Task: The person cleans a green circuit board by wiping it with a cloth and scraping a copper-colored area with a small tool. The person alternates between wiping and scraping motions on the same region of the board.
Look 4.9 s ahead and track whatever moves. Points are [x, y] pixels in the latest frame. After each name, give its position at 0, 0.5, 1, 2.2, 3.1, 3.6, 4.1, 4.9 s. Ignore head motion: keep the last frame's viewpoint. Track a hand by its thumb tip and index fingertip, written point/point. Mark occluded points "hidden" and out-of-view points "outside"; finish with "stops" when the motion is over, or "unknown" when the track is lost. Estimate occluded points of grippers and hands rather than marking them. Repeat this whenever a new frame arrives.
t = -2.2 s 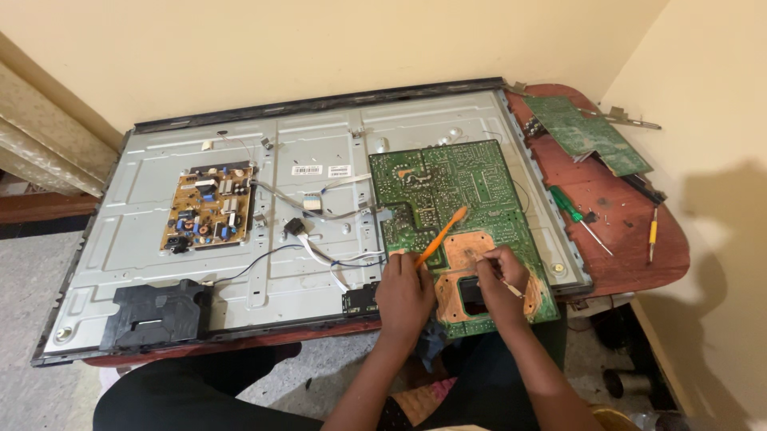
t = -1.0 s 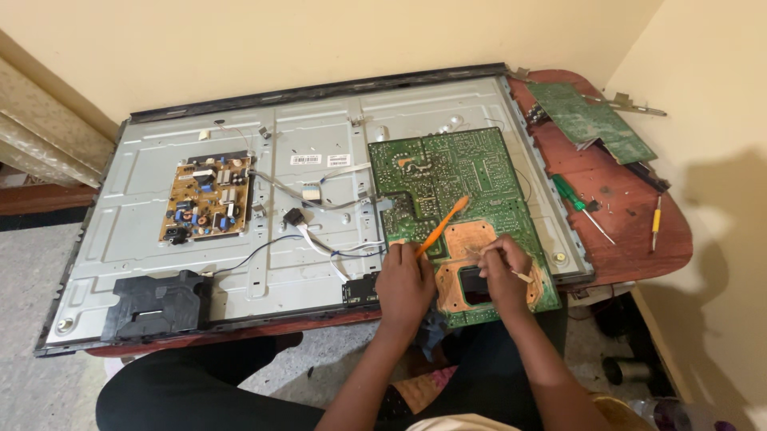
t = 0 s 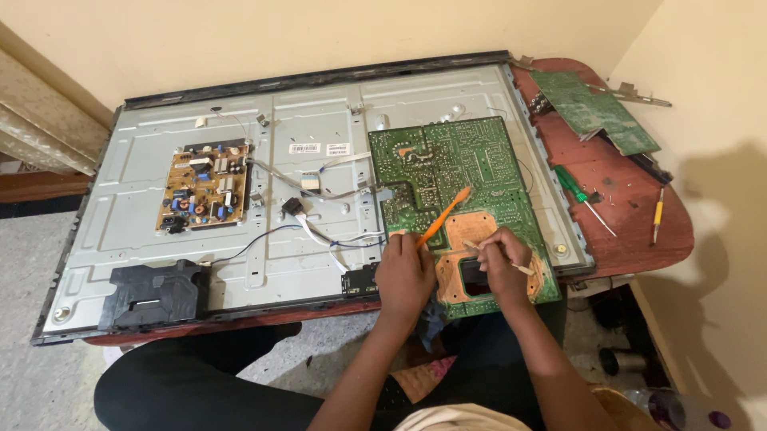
thin red and black scraping tool: [503, 257] [504, 260] [498, 260] [572, 249] [548, 228] [550, 231] [546, 237] [460, 342]
right hand: [491, 243]/[485, 248] [492, 244]/[487, 250] [485, 245]/[482, 249] [547, 241]/[551, 231] [523, 235]/[525, 234] [525, 239]/[527, 235] [515, 241]/[520, 237] [440, 333]/[437, 320]

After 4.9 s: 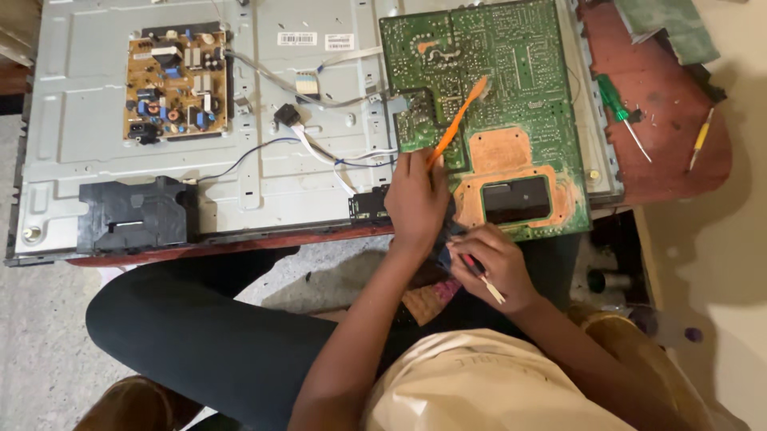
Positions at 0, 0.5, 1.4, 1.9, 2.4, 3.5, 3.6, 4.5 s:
thin red and black scraping tool: [476, 268] [487, 289] [567, 198] [558, 189] [548, 194] [583, 180] [588, 177] [588, 153]
right hand: [454, 258]/[453, 246] [469, 279]/[471, 271] [541, 182]/[544, 173] [530, 179]/[540, 170] [530, 179]/[541, 175] [556, 164]/[559, 160] [562, 161]/[567, 157] [555, 159]/[556, 156]

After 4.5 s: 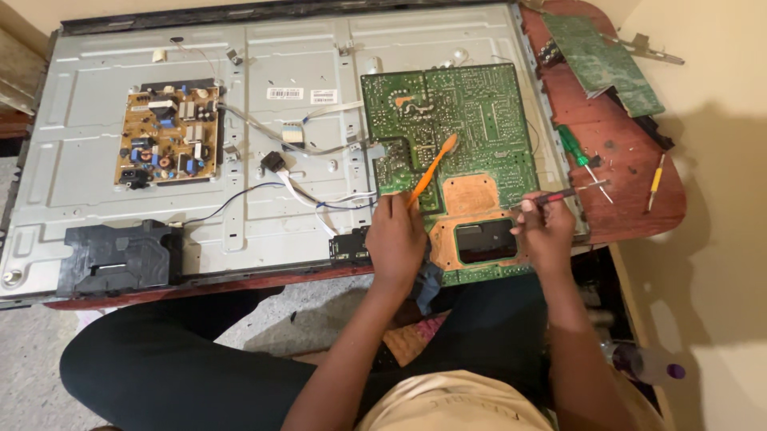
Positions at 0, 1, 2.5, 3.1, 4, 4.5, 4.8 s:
thin red and black scraping tool: [552, 196] [542, 187] [543, 197] [529, 199] [520, 202] [497, 205] [468, 210]
right hand: [524, 202]/[525, 199] [517, 200]/[516, 196] [514, 199]/[514, 195] [502, 204]/[503, 201] [496, 206]/[496, 201] [476, 208]/[478, 204] [450, 213]/[452, 207]

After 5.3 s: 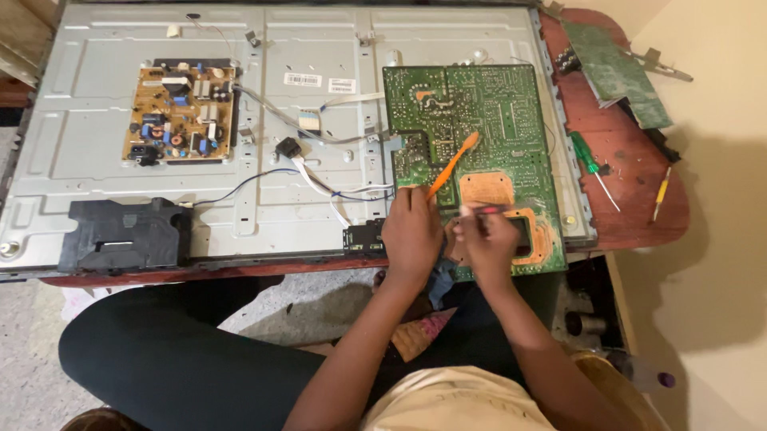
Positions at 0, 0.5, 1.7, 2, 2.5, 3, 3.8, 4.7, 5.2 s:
orange toothbrush: [451, 166] [446, 170] [550, 207] [536, 214] [512, 232] [418, 252] [525, 231] [529, 222] [491, 242]
thin red and black scraping tool: [485, 211] [512, 211] [526, 243] [545, 264] [513, 275] [442, 297] [521, 265] [524, 259] [476, 273]
dark blue-grey cloth: [440, 284] [440, 283] [416, 288] [407, 308] [406, 331] [403, 333] [397, 327] stops
left hand: [433, 200]/[426, 193] [430, 200]/[423, 190] [488, 260]/[499, 234] [474, 275]/[473, 251] [426, 268]/[406, 272] [424, 274]/[409, 276] [424, 270]/[399, 284] [427, 271]/[398, 287] [425, 272]/[393, 289]
right hand: [463, 212]/[463, 207] [486, 209]/[482, 209] [509, 223]/[497, 220] [533, 239]/[539, 217] [517, 270]/[519, 238] [438, 289]/[422, 259] [520, 265]/[522, 251] [528, 253]/[534, 226] [495, 279]/[494, 253]

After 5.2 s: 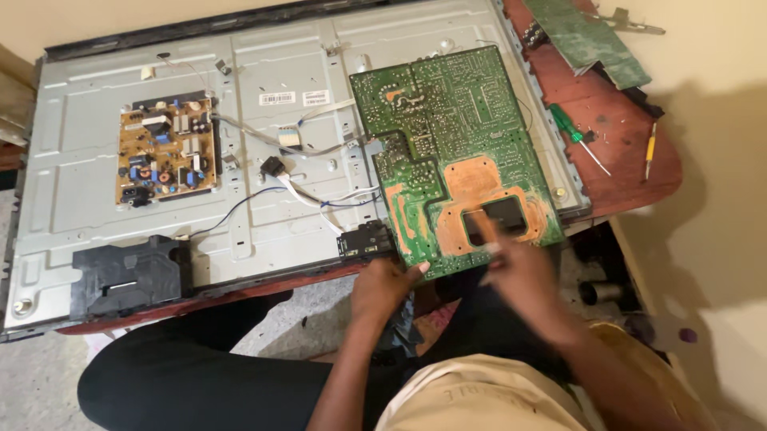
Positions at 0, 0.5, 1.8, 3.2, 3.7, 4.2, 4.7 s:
orange toothbrush: [488, 230] [408, 243] [544, 205] [391, 242] [541, 181] [390, 240] [525, 210]
thin red and black scraping tool: [476, 263] [431, 283] [555, 237] [408, 287] [546, 211] [411, 286] [534, 243]
left hand: [426, 270]/[398, 291] [420, 274]/[401, 281] [427, 268]/[399, 289] [416, 266]/[403, 273] [428, 266]/[397, 291] [415, 269]/[399, 280] [433, 265]/[398, 288]
right hand: [497, 266]/[493, 240] [437, 286]/[430, 278] [549, 234]/[547, 212] [417, 279]/[413, 264] [546, 207]/[545, 189] [417, 278]/[408, 237] [529, 243]/[525, 227]

